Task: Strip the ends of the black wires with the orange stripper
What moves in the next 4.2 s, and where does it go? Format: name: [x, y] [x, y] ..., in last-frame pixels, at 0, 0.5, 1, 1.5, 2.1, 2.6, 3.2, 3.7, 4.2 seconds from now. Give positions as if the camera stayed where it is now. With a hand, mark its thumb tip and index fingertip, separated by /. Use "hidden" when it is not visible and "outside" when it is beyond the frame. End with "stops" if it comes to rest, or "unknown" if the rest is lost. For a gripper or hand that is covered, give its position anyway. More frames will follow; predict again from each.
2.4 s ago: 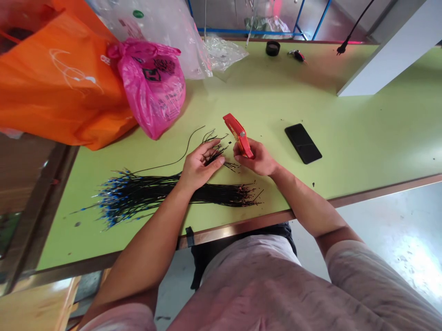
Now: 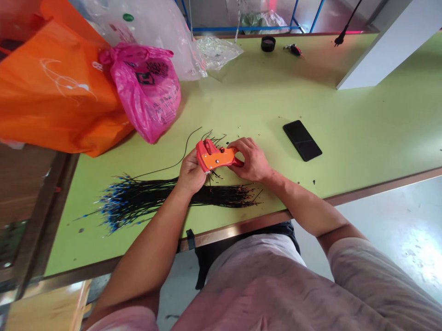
orange wire stripper: [217, 157] [216, 162] [216, 161] [240, 130] [235, 136] [240, 131] [238, 133] [239, 131] [235, 137]
bunch of black wires: [210, 140] [211, 142] [210, 142] [209, 154] [206, 151] [208, 156] stops
left hand: [216, 156]/[213, 154] [217, 162]/[214, 156] [214, 160]/[215, 157] [212, 150]/[215, 149] [218, 153]/[212, 146] [227, 162]/[221, 161] [223, 154]/[218, 162] [225, 160]/[226, 151] [225, 158]/[227, 154]
right hand: [224, 164]/[227, 151] [225, 161]/[226, 150] [224, 162]/[227, 151] [227, 150]/[237, 150] [226, 162]/[232, 156] [227, 158]/[234, 151] [227, 161]/[233, 155] [227, 157]/[234, 149] [230, 157]/[234, 152]

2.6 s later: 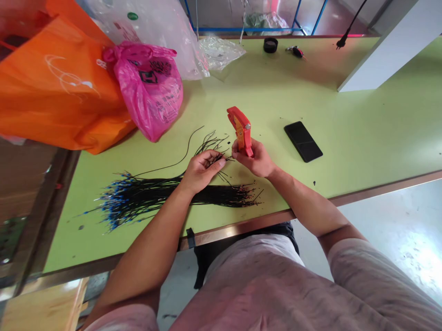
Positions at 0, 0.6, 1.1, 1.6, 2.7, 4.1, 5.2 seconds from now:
orange wire stripper: [242, 131] [240, 133] [241, 131] [237, 137] [218, 160] [235, 138] [218, 157]
bunch of black wires: [210, 155] [210, 156] [209, 155] [210, 156] [211, 142] [209, 154] [211, 141]
left hand: [228, 161]/[222, 161] [224, 154]/[219, 161] [227, 159]/[227, 151] [226, 157]/[228, 154] [225, 163]/[218, 158] [220, 155]/[225, 156] [223, 158]/[214, 158]

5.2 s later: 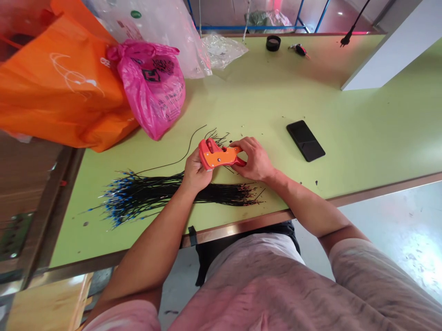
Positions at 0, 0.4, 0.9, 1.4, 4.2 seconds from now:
orange wire stripper: [220, 156] [218, 159] [219, 160] [244, 129] [244, 131]
bunch of black wires: [213, 140] [214, 141] [214, 141] [211, 150] [211, 152]
left hand: [225, 157]/[216, 157] [225, 164]/[218, 158] [226, 164]/[217, 159] [218, 151]/[219, 151] [224, 154]/[222, 160]
right hand: [230, 163]/[230, 148] [227, 162]/[230, 151] [228, 164]/[232, 155] [233, 152]/[239, 150] [233, 152]/[239, 149]

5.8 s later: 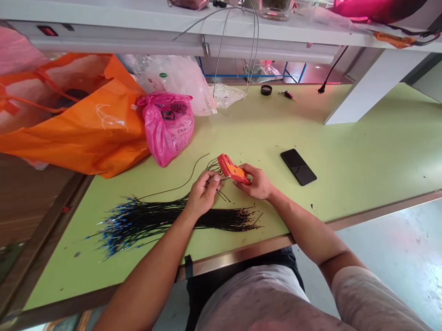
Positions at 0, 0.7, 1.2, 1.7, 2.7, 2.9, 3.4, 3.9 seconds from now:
orange wire stripper: [233, 170] [231, 174] [237, 168] [222, 183] [221, 185] [221, 185] [220, 186] [233, 171]
bunch of black wires: [212, 176] [212, 179] [214, 180] [213, 166] [214, 166] [214, 166] [214, 167] [209, 177]
left hand: [221, 176]/[219, 182] [225, 180]/[225, 181] [229, 184]/[228, 183] [224, 181]/[218, 177] [220, 184]/[214, 181] [216, 183]/[215, 183] [223, 186]/[218, 183] [221, 180]/[220, 180]

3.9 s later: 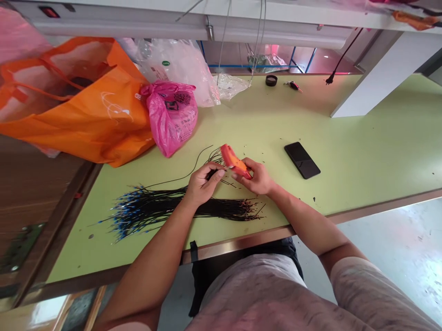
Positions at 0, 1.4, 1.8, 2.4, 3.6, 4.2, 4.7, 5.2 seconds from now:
orange wire stripper: [235, 163] [253, 153] [249, 154] [240, 157] [224, 175] [238, 157] stops
bunch of black wires: [212, 168] [226, 169] [217, 173] [213, 170] [216, 158] [213, 170] [213, 163] [218, 170]
left hand: [224, 171]/[223, 171] [240, 172]/[243, 169] [236, 173]/[238, 174] [227, 171]/[226, 171] [221, 176]/[218, 173] [222, 171]/[221, 170] [216, 163]/[208, 147] [229, 175]/[226, 160]
right hand: [230, 177]/[240, 175] [241, 169]/[245, 167] [236, 171]/[244, 171] [235, 170]/[238, 165] [233, 179]/[232, 169] [232, 172]/[243, 170] [233, 177]/[238, 172] [236, 177]/[239, 174]

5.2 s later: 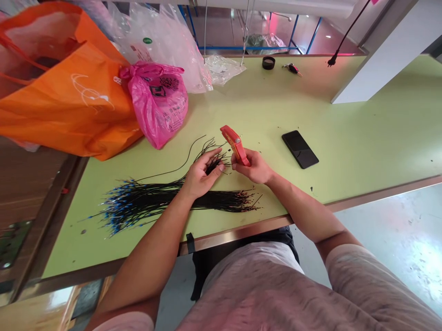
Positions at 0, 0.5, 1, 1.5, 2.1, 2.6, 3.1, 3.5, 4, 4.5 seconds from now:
orange wire stripper: [235, 146] [245, 137] [241, 141] [240, 142] [257, 131] [222, 150] [215, 159] [214, 161] [234, 142] [231, 143]
bunch of black wires: [213, 161] [211, 160] [214, 162] [213, 163] [209, 160] [198, 159] [204, 151] [210, 145] [207, 156] [207, 153]
left hand: [225, 166]/[221, 150] [223, 162]/[219, 150] [226, 166]/[221, 150] [224, 164]/[224, 161] [219, 160]/[218, 160] [212, 154]/[207, 158] unknown
right hand: [232, 168]/[235, 164] [235, 158]/[238, 154] [234, 163]/[237, 157] [233, 160]/[238, 157] [240, 148]/[247, 140] [237, 162]/[230, 144] [230, 166]/[228, 149] [229, 165]/[230, 154] [230, 158]/[238, 157] [225, 169]/[228, 161]

